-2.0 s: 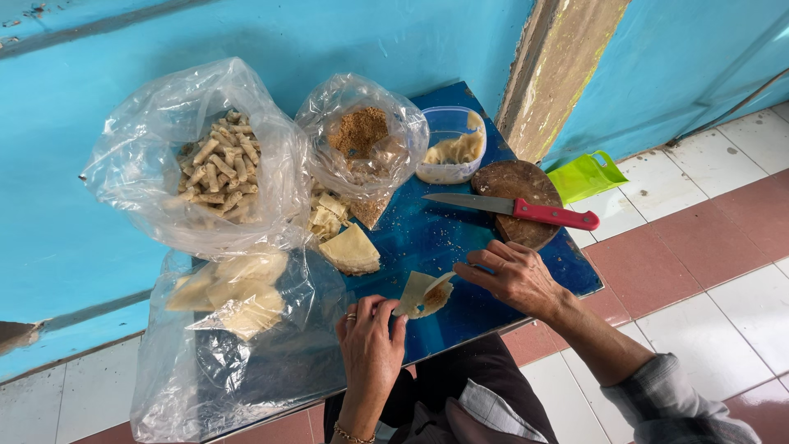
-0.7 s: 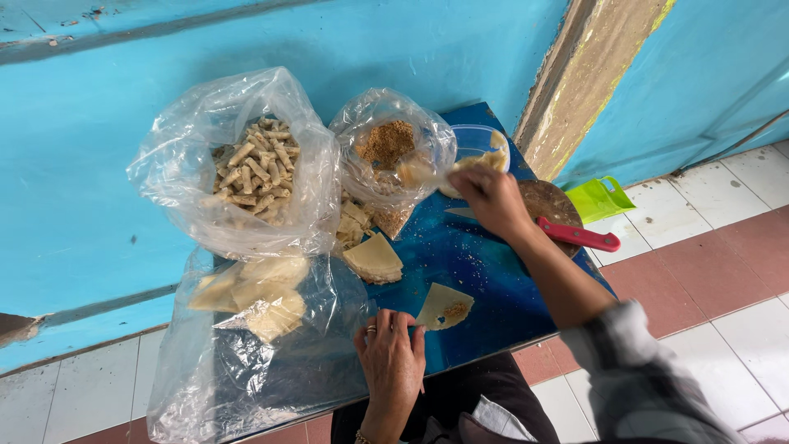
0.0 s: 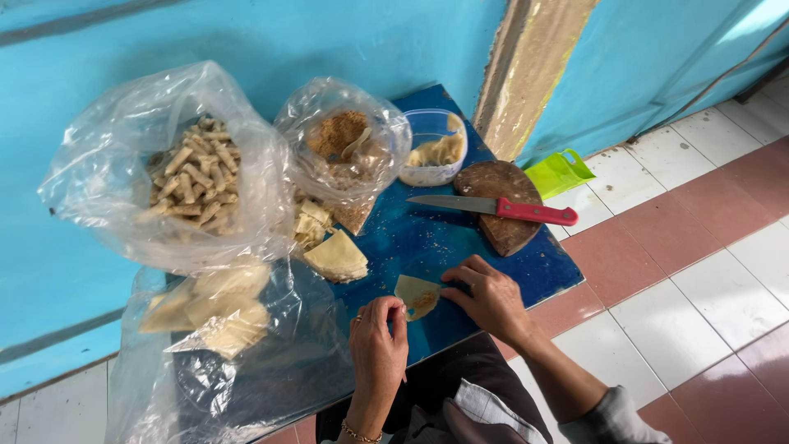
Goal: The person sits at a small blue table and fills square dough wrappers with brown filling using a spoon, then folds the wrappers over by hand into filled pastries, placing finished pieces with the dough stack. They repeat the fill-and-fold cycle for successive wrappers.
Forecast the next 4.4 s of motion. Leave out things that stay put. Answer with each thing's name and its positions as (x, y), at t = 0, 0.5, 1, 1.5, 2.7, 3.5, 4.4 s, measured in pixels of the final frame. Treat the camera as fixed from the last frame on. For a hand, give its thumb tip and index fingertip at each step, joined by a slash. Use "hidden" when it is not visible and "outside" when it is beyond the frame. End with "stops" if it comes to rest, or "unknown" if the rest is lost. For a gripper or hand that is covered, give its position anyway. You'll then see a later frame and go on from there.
left hand: (404, 307)/(400, 306) (419, 305)/(415, 290) (424, 314)/(416, 294) (421, 314)/(422, 302) (429, 324)/(429, 297) (433, 322)/(432, 301) (437, 320)/(435, 298)
right hand: (446, 292)/(447, 278) (436, 295)/(438, 286) (436, 300)/(434, 289) (436, 308)/(428, 294) (447, 276)/(433, 266) (438, 186)/(436, 171) (442, 209)/(425, 205)

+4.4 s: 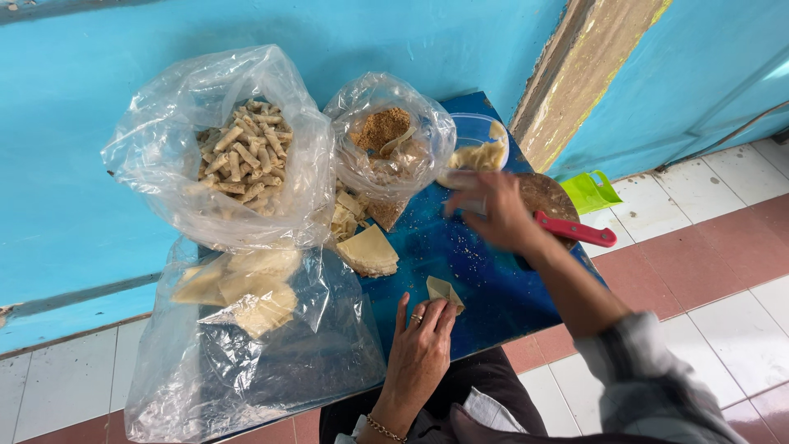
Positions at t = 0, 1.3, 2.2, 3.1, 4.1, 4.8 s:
dough wrapper with brown filling: (444, 295) (442, 294) (433, 292) stops
left hand: (452, 325)/(453, 303) (448, 324)/(450, 303) (436, 319)/(438, 307) (429, 305)/(425, 299) stops
right hand: (468, 216)/(452, 209) (493, 192)/(480, 167) (456, 313)/(446, 301) (443, 309)/(436, 303) (438, 306)/(436, 297) (434, 306)/(435, 298)

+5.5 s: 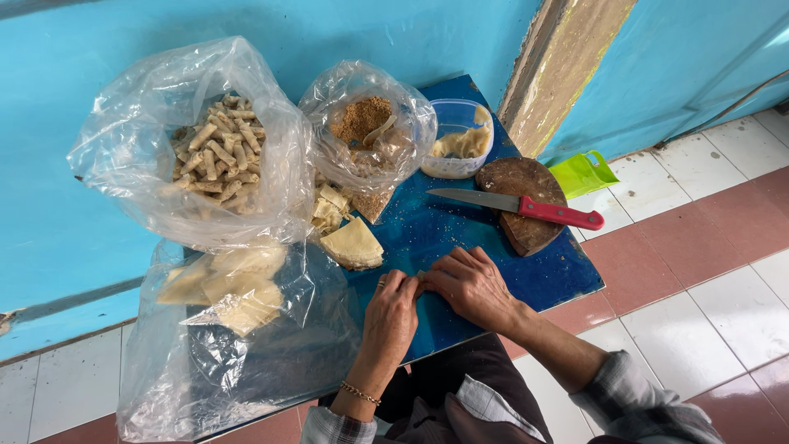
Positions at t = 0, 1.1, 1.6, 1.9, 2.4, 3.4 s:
dough wrapper with brown filling: (420, 282) (420, 259) (307, 201) (203, 149) stops
plain dough wrapper: hidden hidden hidden hidden (358, 236) (419, 309)
left hand: (417, 293)/(418, 283) (411, 269)/(408, 261) (371, 295)/(374, 286) (372, 300)/(374, 291) (359, 273)/(358, 264) (405, 326)/(406, 308)
right hand: (429, 293)/(425, 281) (427, 273)/(420, 247) (388, 214)/(383, 198) (289, 127)/(273, 105) (373, 242)/(372, 237) (441, 328)/(428, 318)

